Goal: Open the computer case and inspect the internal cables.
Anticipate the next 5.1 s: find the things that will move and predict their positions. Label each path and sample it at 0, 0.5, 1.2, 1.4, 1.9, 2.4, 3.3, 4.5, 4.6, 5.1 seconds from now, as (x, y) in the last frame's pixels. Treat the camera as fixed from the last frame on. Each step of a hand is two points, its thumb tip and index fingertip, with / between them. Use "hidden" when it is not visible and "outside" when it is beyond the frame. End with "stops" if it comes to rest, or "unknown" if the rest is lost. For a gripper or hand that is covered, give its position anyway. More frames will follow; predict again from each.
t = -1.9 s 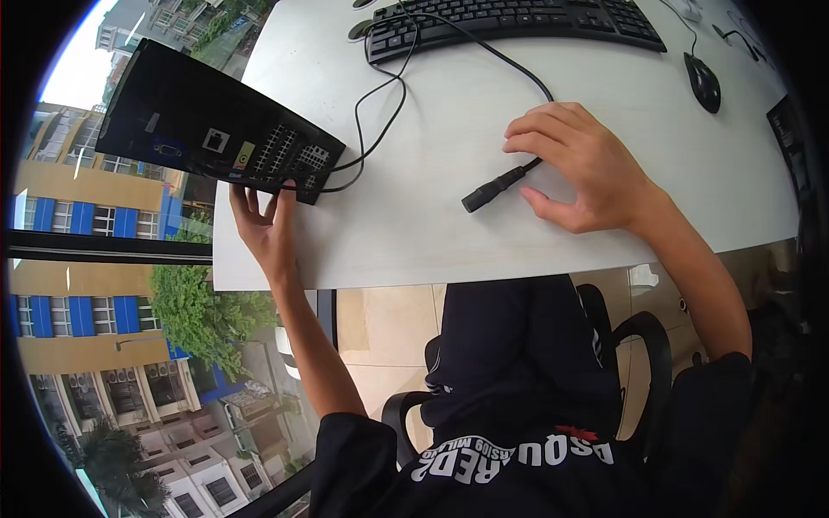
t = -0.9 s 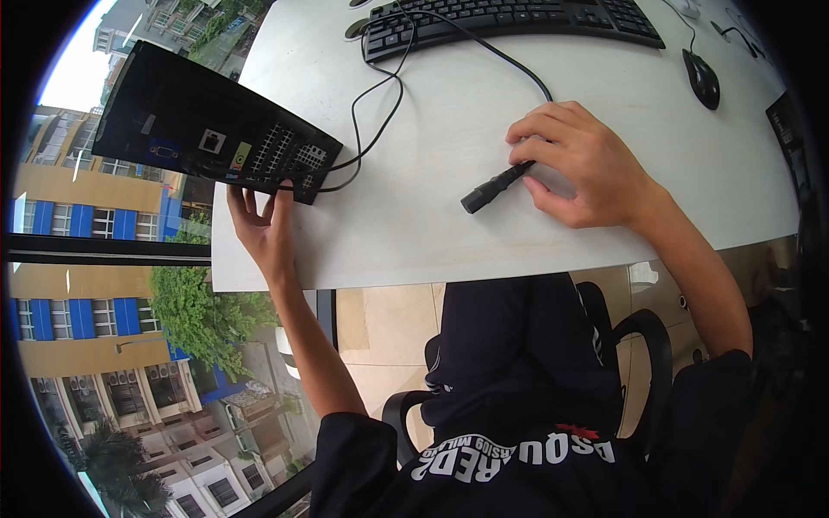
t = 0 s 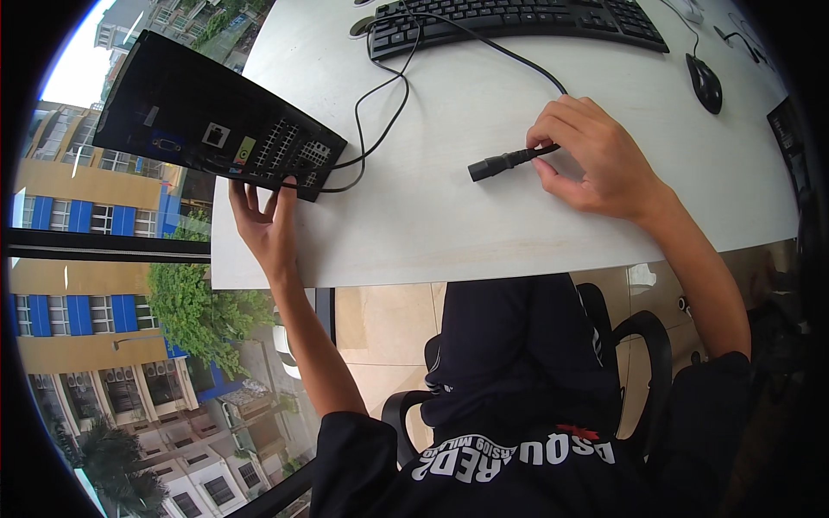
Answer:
black power cable: (495, 166) (516, 161) (609, 138) stops
thicker black USB cable: (370, 150) (370, 150) (370, 150) (370, 150) (370, 150) (370, 150) hidden (311, 117) (330, 72) (457, 79)
left hand: (289, 178)/(242, 160) (299, 175)/(247, 158) (304, 178)/(241, 157) (309, 181)/(242, 159) stops
right hand: (546, 164)/(545, 150) (570, 151)/(564, 137) (645, 122)/(618, 102) (640, 129)/(614, 110) (624, 53)/(488, 20) (314, 66)/(280, 109) (274, 154)/(295, 159) (379, 109)/(385, 123) (426, 81)/(416, 97) (559, 84)/(552, 79)

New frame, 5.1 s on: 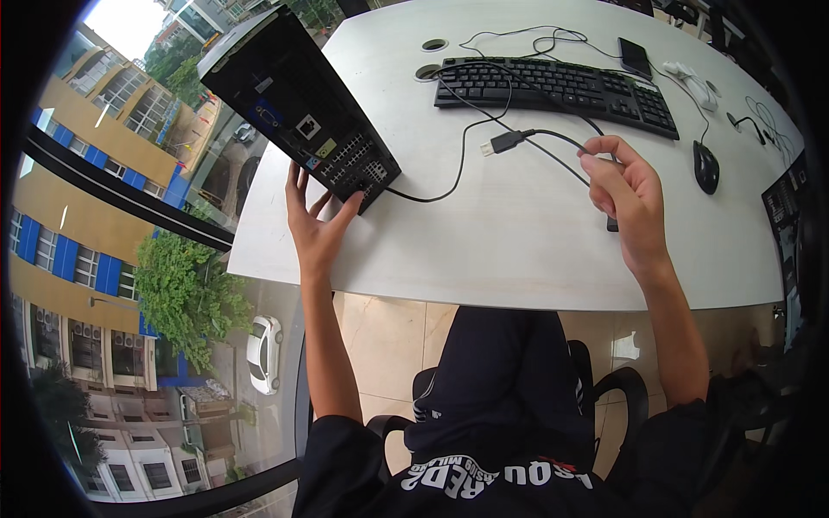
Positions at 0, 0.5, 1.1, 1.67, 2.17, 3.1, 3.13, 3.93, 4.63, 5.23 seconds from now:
thicker black USB cable: (506, 141) (652, 180) (646, 194) (649, 192) (633, 224) (639, 225) (639, 225) (637, 246) stops
thin black USB cable: (414, 198) (414, 198) (414, 198) (414, 198) (414, 198) (414, 198) (414, 198) (414, 198) (414, 198) (302, 145)
left hand: (359, 195)/(298, 159) (354, 196)/(293, 163) (327, 198)/(280, 169) (335, 196)/(285, 164) (337, 196)/(288, 163) (341, 194)/(290, 163) (340, 194)/(289, 163) (350, 195)/(294, 163) (360, 197)/(299, 159) (363, 198)/(301, 161)
right hand: (585, 161)/(580, 155) (633, 134)/(636, 129) (622, 136)/(605, 145) (624, 144)/(611, 152) (625, 163)/(615, 150) (640, 175)/(625, 146) (640, 174)/(625, 146) (642, 151)/(632, 129) (328, 169)/(339, 156) (304, 130)/(312, 165)

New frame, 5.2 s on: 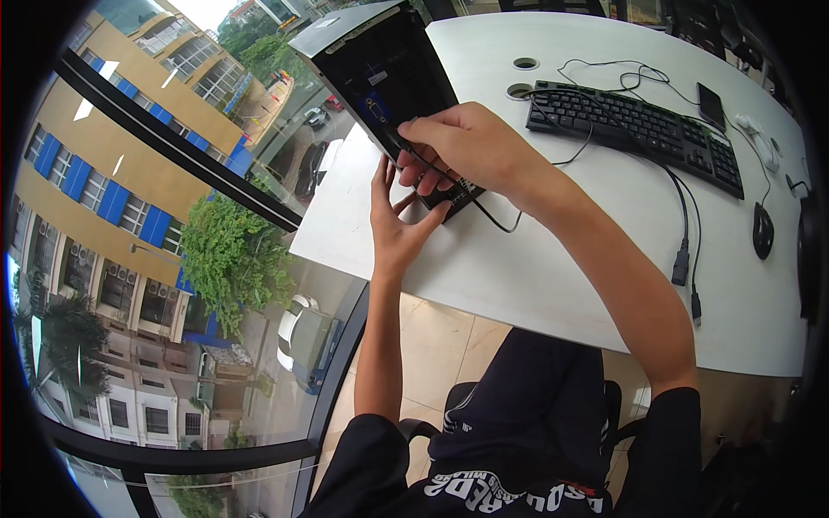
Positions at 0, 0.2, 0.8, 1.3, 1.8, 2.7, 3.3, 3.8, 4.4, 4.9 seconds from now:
thin black USB cable: (404, 145) (406, 149) (400, 150) (405, 145) (425, 81) (467, 56) (480, 48) (474, 72) (469, 93) (463, 114)
right hand: (408, 130)/(409, 167) (402, 134)/(410, 169) (399, 149)/(413, 180) (404, 148)/(421, 178) (448, 100)/(458, 134) (502, 69)/(497, 74) (514, 51)/(504, 67) (506, 64)/(503, 83) (507, 77)/(501, 105) (501, 90)/(502, 110)

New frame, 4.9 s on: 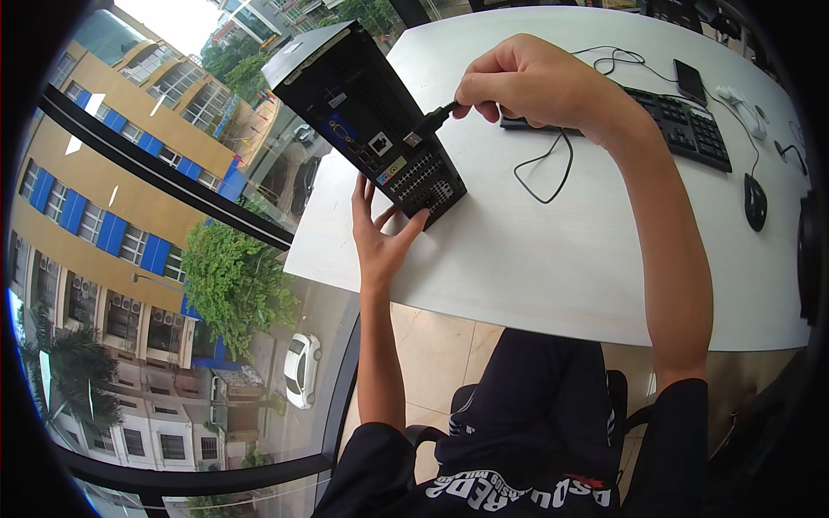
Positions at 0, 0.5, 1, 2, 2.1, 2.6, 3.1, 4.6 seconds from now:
thin black USB cable: (429, 124) (436, 135) (507, 126) (676, 245) stops
right hand: (462, 96)/(467, 116) (460, 105)/(469, 110) (539, 101)/(549, 106) (701, 268)/(704, 264) (707, 271)/(710, 267) (696, 254)/(695, 248) (598, 284)/(601, 263) (586, 288)/(596, 250)

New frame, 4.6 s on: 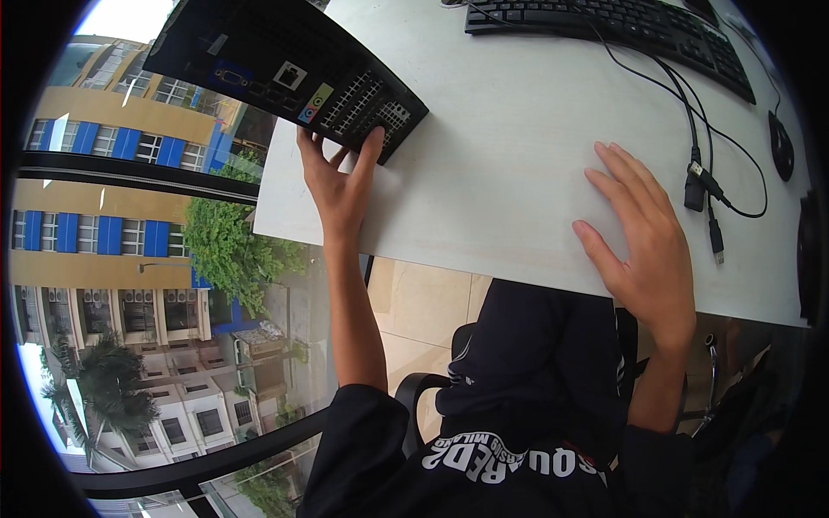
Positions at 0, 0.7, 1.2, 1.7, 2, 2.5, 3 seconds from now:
left hand: (379, 132)/(317, 108) (359, 113)/(322, 104) (340, 112)/(323, 105) (337, 111)/(326, 103) (338, 110)/(330, 103) (351, 111)/(329, 103) (343, 111)/(326, 106)

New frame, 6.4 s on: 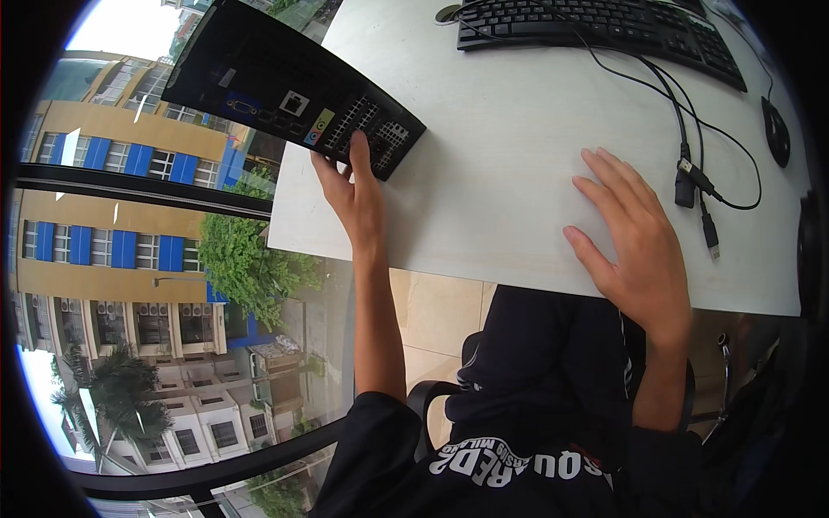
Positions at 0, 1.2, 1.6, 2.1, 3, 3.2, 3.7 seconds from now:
left hand: (354, 134)/(334, 124) (283, 125)/(280, 114) (295, 105)/(246, 108) (293, 104)/(215, 111) (252, 101)/(219, 111) (254, 98)/(224, 108) (343, 53)/(210, 114)

